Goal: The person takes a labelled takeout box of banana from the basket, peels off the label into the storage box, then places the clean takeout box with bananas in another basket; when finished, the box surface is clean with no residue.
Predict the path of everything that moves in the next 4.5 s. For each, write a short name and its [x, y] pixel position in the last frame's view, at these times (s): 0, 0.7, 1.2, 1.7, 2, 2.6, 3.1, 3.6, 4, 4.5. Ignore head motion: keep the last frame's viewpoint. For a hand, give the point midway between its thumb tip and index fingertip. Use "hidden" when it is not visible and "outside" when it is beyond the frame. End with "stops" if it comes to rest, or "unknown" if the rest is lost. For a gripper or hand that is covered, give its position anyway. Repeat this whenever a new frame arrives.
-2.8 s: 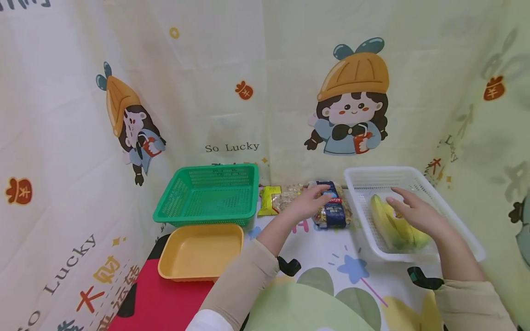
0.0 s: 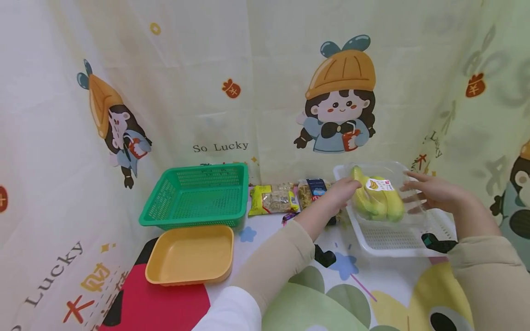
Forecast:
clear plastic box of bananas: [380, 194] [337, 192] [317, 201] [305, 213] [302, 218] [303, 215] [296, 200] [293, 199] [291, 202] [292, 213]
small white sticker label: [379, 185] [335, 182] [311, 189] [300, 202] [297, 205] [297, 202] [294, 187] [290, 188] [287, 191] [288, 201]
left hand: [363, 182] [318, 176] [294, 187] [282, 197] [279, 200] [271, 196] [253, 192] [255, 193] [252, 192] [253, 196]
right hand: [406, 178] [366, 178] [348, 179] [330, 173] [320, 177] [325, 183] [332, 180] [332, 185] [328, 186] [325, 190]

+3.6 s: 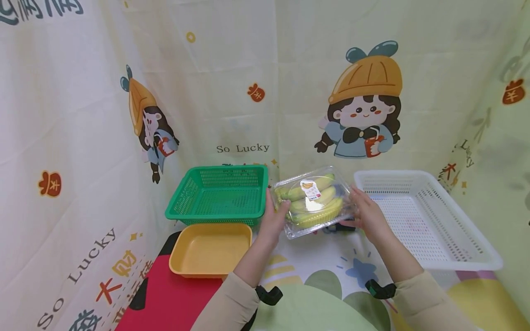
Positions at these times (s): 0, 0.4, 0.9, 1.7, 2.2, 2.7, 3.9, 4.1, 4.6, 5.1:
clear plastic box of bananas: [313, 201] [311, 204] [311, 215] [309, 238] [308, 244] stops
small white sticker label: [311, 190] [307, 193] [308, 202] [307, 225] [305, 231] stops
left hand: [276, 193] [272, 192] [273, 196] [275, 218] [276, 223] unknown
right hand: [353, 190] [350, 190] [345, 194] [339, 213] [335, 219] [334, 219] [309, 245] [309, 245] [310, 240] [308, 236]

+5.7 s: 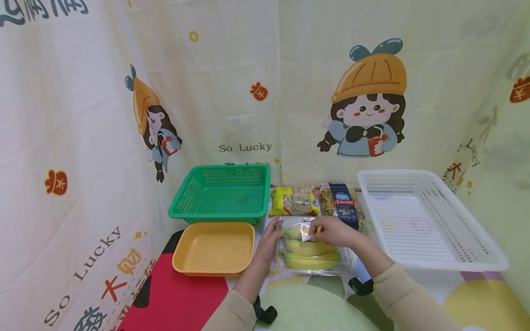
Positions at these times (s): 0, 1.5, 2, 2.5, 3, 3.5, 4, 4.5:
small white sticker label: [307, 232] [312, 218] [312, 222] stops
left hand: [279, 225] [279, 225] [275, 220] [227, 221] [178, 226] [180, 238] [186, 236] [187, 235]
right hand: [312, 240] [319, 220] [320, 223] [317, 222] [317, 223] [318, 226] [315, 227] [315, 222]

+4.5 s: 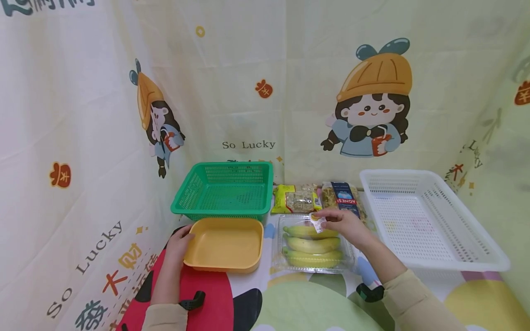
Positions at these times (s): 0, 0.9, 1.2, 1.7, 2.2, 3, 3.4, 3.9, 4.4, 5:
small white sticker label: [318, 222] [280, 214] [264, 216] [236, 226] [221, 234] [222, 246] stops
right hand: [318, 221] [281, 214] [264, 217] [235, 228] [223, 237] [224, 248] [227, 250] [229, 250] [243, 237] [306, 219]

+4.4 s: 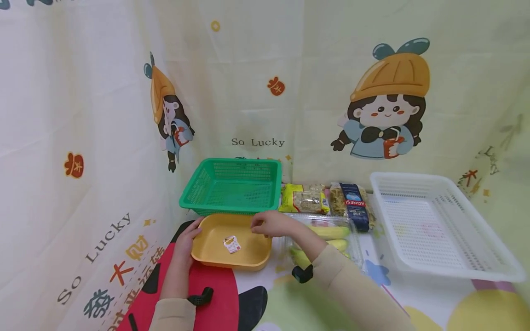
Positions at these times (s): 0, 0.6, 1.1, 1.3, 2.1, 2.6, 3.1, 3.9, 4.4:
left hand: [199, 224] [199, 223] [194, 223] [192, 223] [237, 214] [265, 216] [282, 217] [287, 220] [287, 223]
right hand: [251, 234] [315, 219] [344, 219] [350, 221] [353, 226] stops

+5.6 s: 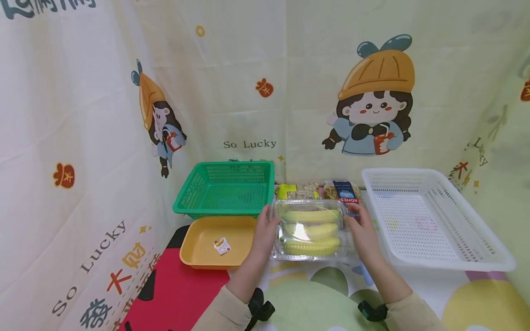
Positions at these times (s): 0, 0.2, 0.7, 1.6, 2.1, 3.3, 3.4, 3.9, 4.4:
clear plastic box of bananas: [311, 230] [306, 222] [292, 207] [263, 188] [250, 183] [236, 186] [236, 187] [236, 191] [236, 193]
left hand: [273, 210] [269, 204] [253, 191] [227, 174] [216, 169] unknown
right hand: [348, 210] [344, 203] [326, 190] [292, 173] [277, 168] [258, 175] [256, 176] [252, 177] [249, 182]

